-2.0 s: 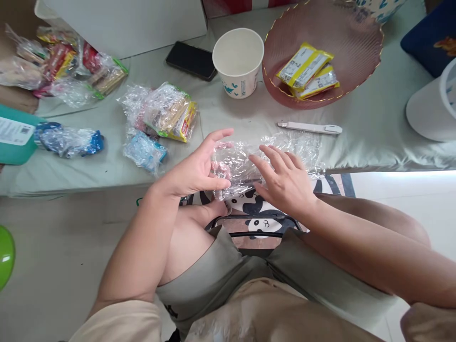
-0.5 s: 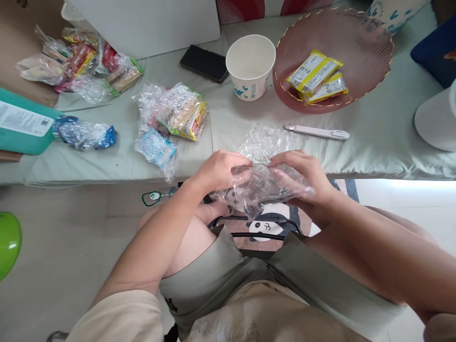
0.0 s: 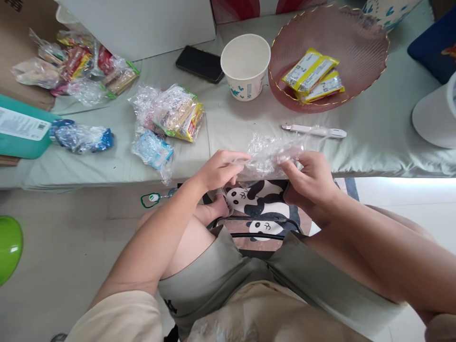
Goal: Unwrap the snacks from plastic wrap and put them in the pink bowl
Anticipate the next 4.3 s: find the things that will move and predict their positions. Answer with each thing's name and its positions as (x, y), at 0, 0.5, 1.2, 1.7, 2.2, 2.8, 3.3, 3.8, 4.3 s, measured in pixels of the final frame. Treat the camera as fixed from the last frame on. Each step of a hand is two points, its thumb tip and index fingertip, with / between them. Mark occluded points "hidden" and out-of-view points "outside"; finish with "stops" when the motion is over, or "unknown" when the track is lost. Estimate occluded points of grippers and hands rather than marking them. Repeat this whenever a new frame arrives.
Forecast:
left hand: (243, 168)/(253, 165) (254, 165)/(251, 177) (262, 157)/(258, 161) (263, 154)/(264, 149) (255, 152)/(265, 138) (255, 171)/(253, 177) (250, 171)/(258, 170) (245, 155)/(247, 153) (258, 163)/(263, 152)
right hand: (278, 160)/(276, 167) (280, 158)/(289, 131) (284, 159)/(287, 136) (287, 153)/(289, 133) (277, 186)/(263, 165) (281, 178)/(265, 159) (278, 175)/(265, 162) (284, 153)/(283, 139) (287, 148)/(288, 128)

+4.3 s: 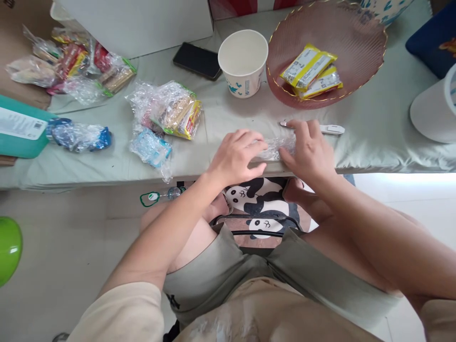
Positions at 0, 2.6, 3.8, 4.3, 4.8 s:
clear plastic wrap sheet: (176, 105) hidden (173, 102) (177, 96) (240, 124)
green-edged snack bar packs: (179, 110) hidden (176, 107) (177, 99) (241, 123)
left hand: (257, 160)/(262, 149) (247, 76)/(243, 75) (180, 122)/(165, 97) (184, 121)/(169, 96) (228, 136)/(223, 108)
right hand: (285, 145)/(286, 125) (260, 116)/(257, 108) (224, 131)/(214, 123) (223, 125)/(219, 117) (244, 134)/(257, 123)

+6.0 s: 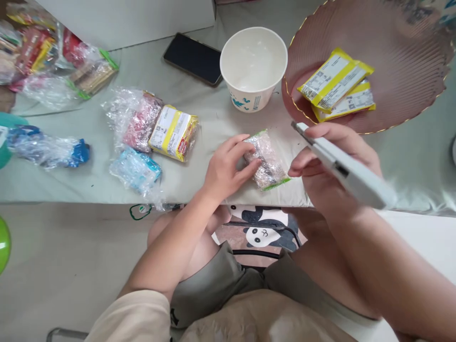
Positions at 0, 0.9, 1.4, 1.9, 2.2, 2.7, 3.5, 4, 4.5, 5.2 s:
clear plastic wrap sheet: (266, 160) (266, 161) (268, 160) (266, 161) (256, 164) (250, 163) (258, 162) (263, 165) (255, 169) (255, 171)
green-edged snack bar packs: (266, 161) (268, 162) (267, 159) (266, 160) (256, 163) (248, 162) (258, 160) (261, 164) (264, 171) (264, 171)
white utility knife: (342, 167) (305, 209) (314, 177) (318, 173) (314, 177) stops
left hand: (258, 159)/(254, 154) (256, 156)/(253, 159) (254, 154)/(252, 148) (252, 162)/(253, 145) (233, 156)/(242, 149) (198, 145)/(195, 149) (238, 166)/(236, 160) (238, 168)/(236, 164) (217, 140)/(216, 149) (222, 124)/(220, 137)
right hand: (313, 148)/(298, 139) (286, 199)/(283, 198) (322, 180)/(301, 168) (306, 172)/(295, 158) (281, 170)/(261, 147) (316, 174)/(304, 182) (301, 165)/(295, 170) (321, 151)/(309, 155) unknown

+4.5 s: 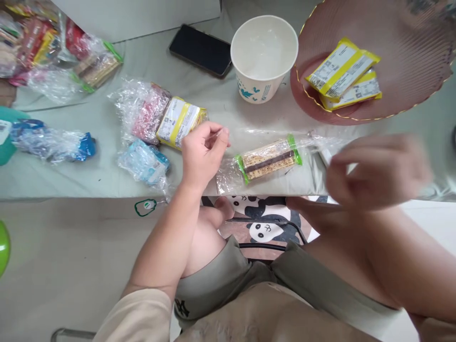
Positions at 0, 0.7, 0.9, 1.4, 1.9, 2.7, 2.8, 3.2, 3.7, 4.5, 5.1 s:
clear plastic wrap sheet: (265, 157) (265, 159) (270, 155) (278, 146) (286, 149) (287, 147) (291, 147) (299, 150) (292, 151) (289, 146) (286, 149)
green-edged snack bar packs: (269, 160) (269, 160) (269, 160) (269, 160) (269, 160) (269, 160) (269, 160) (269, 160) (281, 161) (272, 147) (266, 150)
white utility knife: (324, 154) (324, 154) (324, 154) (324, 154) (324, 154) (324, 154) (324, 154) (324, 154) (324, 154) (370, 139) (379, 145)
left hand: (227, 128)/(225, 138) (231, 113)/(228, 127) (233, 110)/(232, 123) (235, 111)/(227, 111) (231, 109)/(227, 115) (311, 182)/(308, 189) (310, 185)/(305, 195) (313, 193)/(310, 196) (285, 173)/(294, 162) (272, 167)/(280, 143) (250, 174)/(252, 181)

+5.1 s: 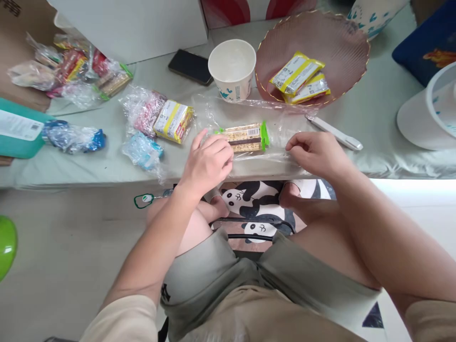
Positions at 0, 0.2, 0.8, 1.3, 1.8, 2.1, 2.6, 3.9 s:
clear plastic wrap sheet: (253, 135) (252, 134) (255, 138) (250, 143) (248, 142) (249, 143) (244, 146) (261, 151)
green-edged snack bar packs: (242, 139) (242, 139) (242, 139) (242, 139) (242, 139) (242, 139) (242, 139) (319, 41)
left hand: (226, 157)/(228, 163) (215, 164)/(218, 169) (213, 177)/(208, 176) (212, 179)/(207, 179) (212, 178)/(203, 182) (205, 179)/(204, 190) (213, 165)/(215, 168) (233, 144)/(230, 130)
right hand: (296, 151)/(288, 154) (292, 153)/(285, 155) (292, 153)/(284, 155) (293, 154)/(287, 153) (273, 178)/(275, 161) (281, 181)/(270, 182) (265, 168)/(257, 163) (303, 90)/(316, 50)

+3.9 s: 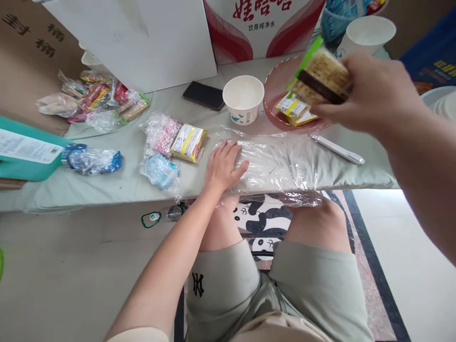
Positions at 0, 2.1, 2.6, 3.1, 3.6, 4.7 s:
clear plastic wrap sheet: (272, 166) (282, 175) (288, 179) (285, 172) (274, 170) (273, 165)
green-edged snack bar packs: (321, 78) (301, 104) stops
left hand: (246, 161)/(241, 148) (234, 190)/(239, 186) (239, 170)/(238, 173) (245, 157)/(248, 154) (232, 160)/(232, 164) (224, 146)/(226, 155)
right hand: (310, 115)/(318, 84) (334, 175)/(324, 179) (333, 166)/(320, 174) unknown

